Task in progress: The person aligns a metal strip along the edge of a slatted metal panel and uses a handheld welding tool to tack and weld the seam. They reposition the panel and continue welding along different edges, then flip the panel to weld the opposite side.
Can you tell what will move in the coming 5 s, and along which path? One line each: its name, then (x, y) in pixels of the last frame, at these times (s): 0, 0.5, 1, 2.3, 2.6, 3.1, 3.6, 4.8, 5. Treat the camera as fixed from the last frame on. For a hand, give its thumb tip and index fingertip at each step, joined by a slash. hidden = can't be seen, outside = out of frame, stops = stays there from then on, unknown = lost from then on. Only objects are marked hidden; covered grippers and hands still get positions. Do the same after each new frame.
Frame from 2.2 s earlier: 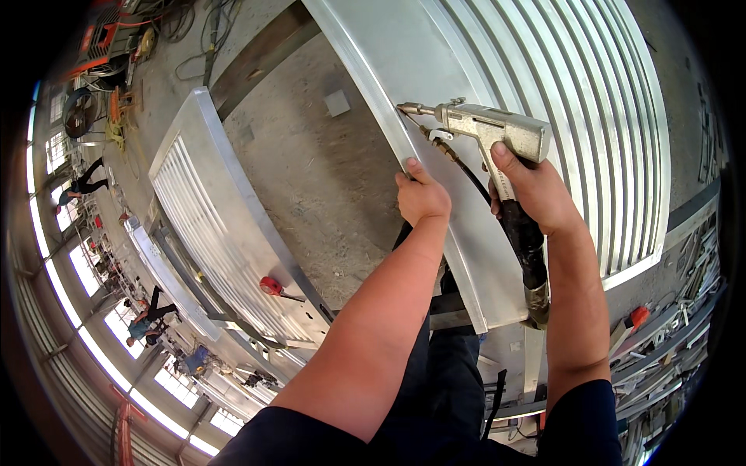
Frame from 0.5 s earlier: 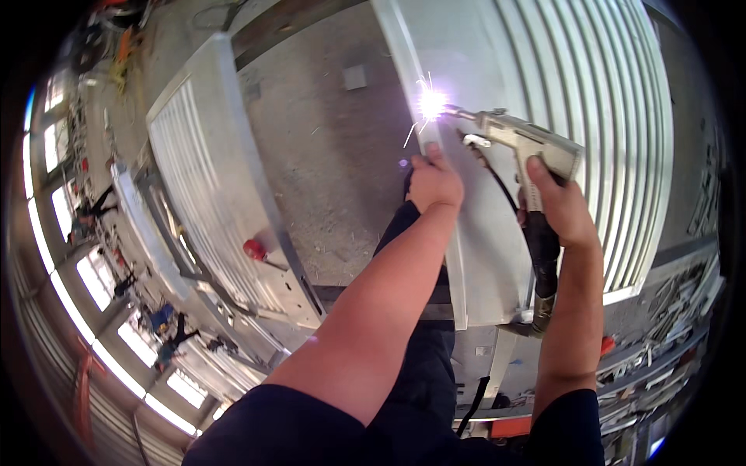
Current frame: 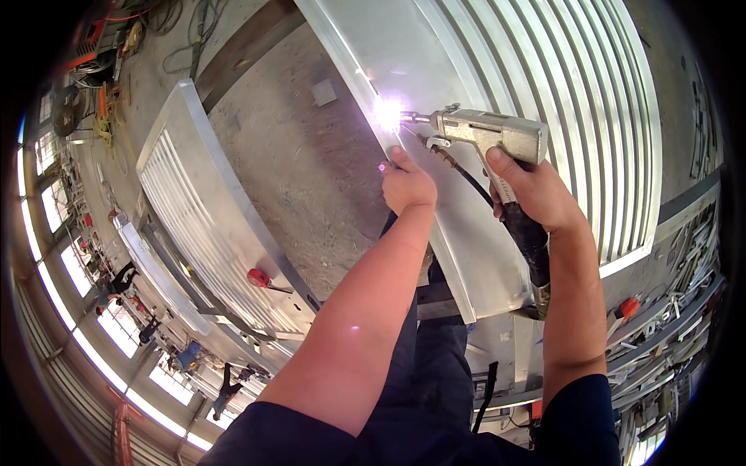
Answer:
slatted metal panel: (513, 93) (515, 96) (516, 94) (513, 94) (513, 94) (513, 97) (514, 94) (549, 103) (639, 162)
handheld welding gun: (492, 133) (492, 129) (490, 125) (485, 128) (487, 131) (491, 143) (521, 157) (525, 424) (534, 433)
left hand: (393, 147)/(393, 164) (391, 147)/(390, 166) (397, 148)/(395, 168) (394, 147)/(388, 165) (392, 146)/(390, 163) (393, 145)/(397, 163) (391, 147)/(395, 161) (412, 138)/(417, 128) (541, 152)/(508, 117)
right hand: (487, 149)/(490, 169) (493, 139)/(488, 163) (490, 136)/(486, 163) (481, 144)/(478, 159) (481, 148)/(483, 168) (484, 160)/(479, 170) (512, 184)/(509, 194) (501, 427)/(502, 426) (514, 434)/(512, 433)

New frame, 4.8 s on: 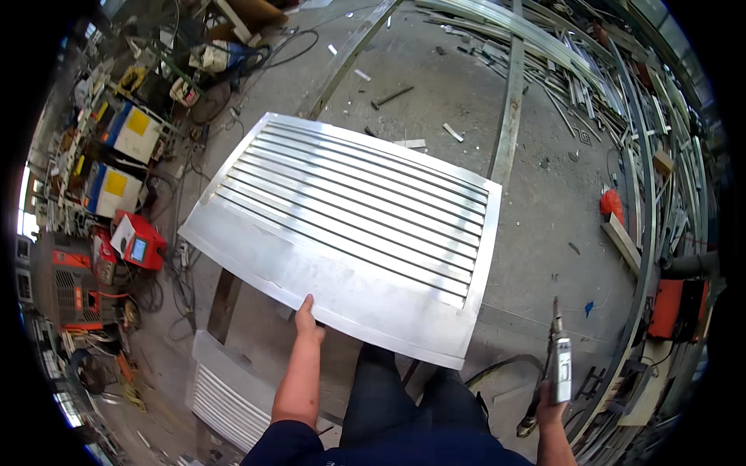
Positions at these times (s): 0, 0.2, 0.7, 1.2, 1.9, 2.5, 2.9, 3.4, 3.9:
slatted metal panel: (350, 227) (362, 210) (398, 157) (366, 69) (450, 103) (452, 106) (454, 108) stops
handheld welding gun: (561, 361) (584, 355) (614, 343) hidden hidden (654, 205) (646, 195) (641, 193) (641, 191)
left hand: (308, 294)/(314, 290) (305, 261)/(304, 260) (350, 98)/(294, 100) (475, 105)/(448, 49) (477, 101)/(458, 45) unknown
right hand: (542, 384)/(545, 382) (567, 375)/(567, 376) (596, 359)/(591, 362) unknown

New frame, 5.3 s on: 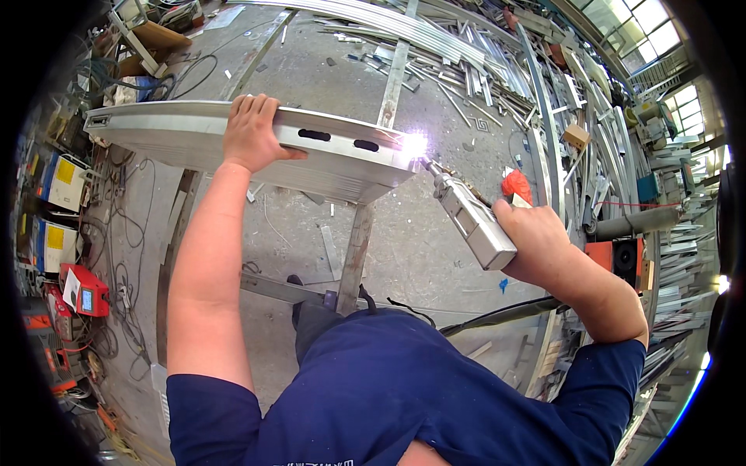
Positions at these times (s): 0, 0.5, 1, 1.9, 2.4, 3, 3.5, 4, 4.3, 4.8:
slatted metal panel: hidden (268, 169) (231, 149) (216, 141) (221, 142) (223, 145) (220, 144) (218, 146) (217, 151) (225, 146)
handheld welding gun: (471, 218) (499, 225) (370, 199) (266, 173) (273, 175) (284, 179) (291, 193) (302, 202) (341, 241) (311, 263)
right hand: (495, 247)/(508, 226) (516, 261)/(525, 234) (408, 246)/(417, 207) (296, 203)/(299, 175) (306, 204)/(307, 176) (316, 207)/(320, 177) (325, 224)/(328, 193) (331, 241)/(337, 209) (364, 291)/(369, 252) (332, 325)/(339, 293)

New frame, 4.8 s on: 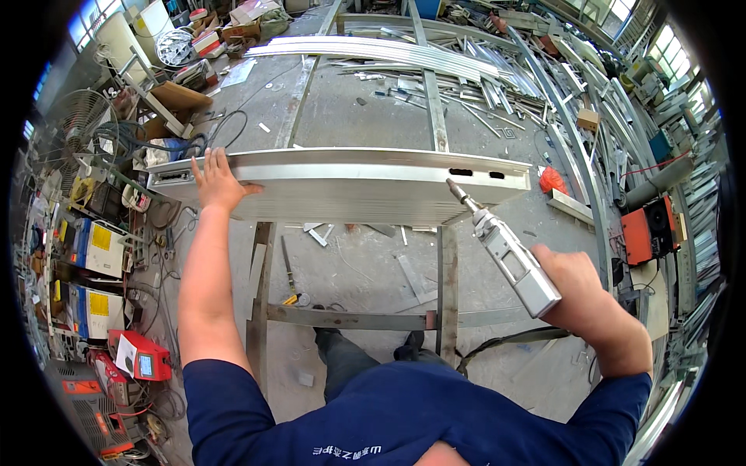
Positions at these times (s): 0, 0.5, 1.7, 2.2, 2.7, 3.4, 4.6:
slatted metal panel: (340, 190) (285, 183) (298, 168) (306, 167) (276, 179) stops
handheld welding gun: (511, 259) (301, 213) (271, 201) (272, 200) (288, 197) (297, 196) outside
left hand: (259, 189)/(219, 149) (257, 183)/(235, 147) stops
right hand: (533, 296)/(540, 269) (335, 246)/(334, 210) (305, 216)/(303, 197) (306, 213)/(304, 196) (311, 219)/(315, 190) (320, 217)/(324, 189) (208, 18)/outside

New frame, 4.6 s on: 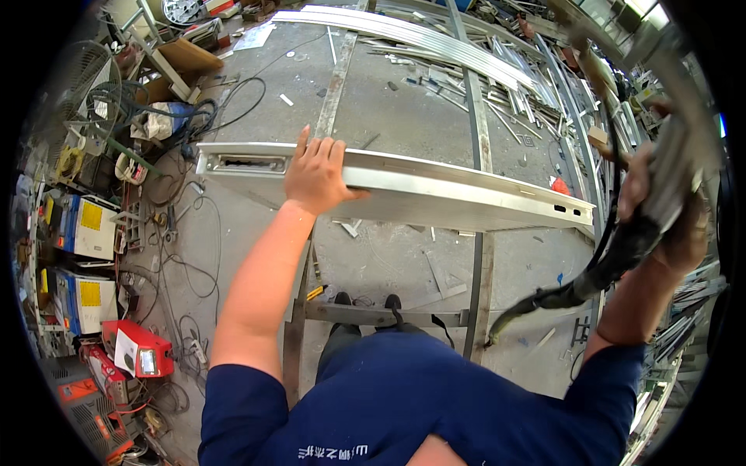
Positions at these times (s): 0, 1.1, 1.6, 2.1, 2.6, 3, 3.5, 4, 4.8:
slatted metal panel: (396, 196) (391, 223) stops
handheld welding gun: (676, 128) (203, 272) (199, 263) (201, 259) (200, 259) (204, 256) (209, 253) (199, 272) (200, 257)
left hand: (365, 195)/(339, 148) (375, 228)/(357, 186) stops
right hand: (669, 191)/(628, 122) (232, 310)/(228, 256) (224, 296)/(240, 268) (229, 294)/(244, 268) (227, 293)/(243, 268) (229, 289)/(247, 263) (232, 286)/(252, 263) (227, 305)/(244, 279) (225, 291)/(242, 267)

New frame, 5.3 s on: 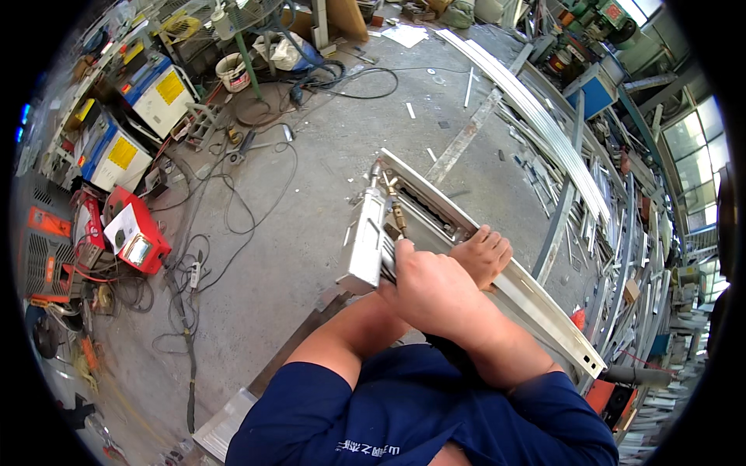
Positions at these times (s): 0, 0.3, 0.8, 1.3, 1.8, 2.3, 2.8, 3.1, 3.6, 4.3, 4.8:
slatted metal panel: (504, 291) (508, 286) (510, 289) (510, 287) (507, 270) (521, 287) (521, 294) (517, 292) (525, 286) (525, 267) (515, 264)
handheld welding gun: (367, 235) (370, 234) (376, 235) (381, 241) (589, 315) (555, 423) (516, 430) (507, 431) (500, 419) (436, 356) (391, 374)
left hand: (492, 288)/(505, 247) (493, 287)/(505, 248) (493, 285)/(505, 247) (494, 283)/(508, 246) (505, 273)/(514, 230) (482, 248)/(496, 209) (469, 235)/(482, 197) (463, 230)/(477, 194) (472, 228)/(484, 193) (494, 215)/(511, 187) (498, 216)/(517, 192)
right hand: (379, 282)/(410, 271) (387, 279)/(415, 267) (390, 281)/(420, 272) (395, 289)/(423, 277) (560, 357)/(564, 331) (531, 436)/(543, 425) (496, 445)/(518, 435) (488, 447)/(510, 437) (482, 435)/(505, 426) (412, 368)/(455, 368) (374, 370)/(412, 384)

